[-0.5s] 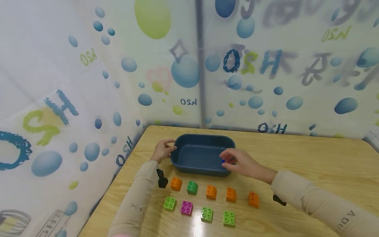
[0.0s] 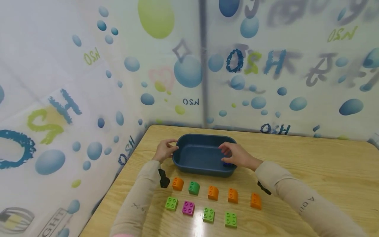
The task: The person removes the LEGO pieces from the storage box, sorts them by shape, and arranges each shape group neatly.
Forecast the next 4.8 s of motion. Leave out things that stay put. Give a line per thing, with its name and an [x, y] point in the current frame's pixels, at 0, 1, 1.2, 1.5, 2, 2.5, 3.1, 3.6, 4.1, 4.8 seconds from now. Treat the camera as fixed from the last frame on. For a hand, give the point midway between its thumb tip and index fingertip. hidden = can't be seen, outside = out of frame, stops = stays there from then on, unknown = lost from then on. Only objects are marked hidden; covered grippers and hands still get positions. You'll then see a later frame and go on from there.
blue square LEGO brick: [227, 163] [221, 161] [220, 160] [218, 160] [217, 160] [216, 161] [214, 161] [216, 157] [225, 159] [252, 193]
right hand: [217, 155] [214, 158] [215, 159] [211, 159] [207, 156] [210, 160] [209, 162] [210, 157] [219, 159] [245, 192]

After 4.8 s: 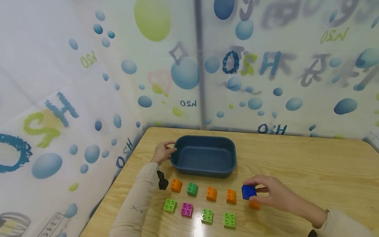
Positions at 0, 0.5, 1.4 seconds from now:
blue square LEGO brick: [249, 192] [250, 216] [251, 223]
right hand: [243, 192] [244, 216] [244, 224]

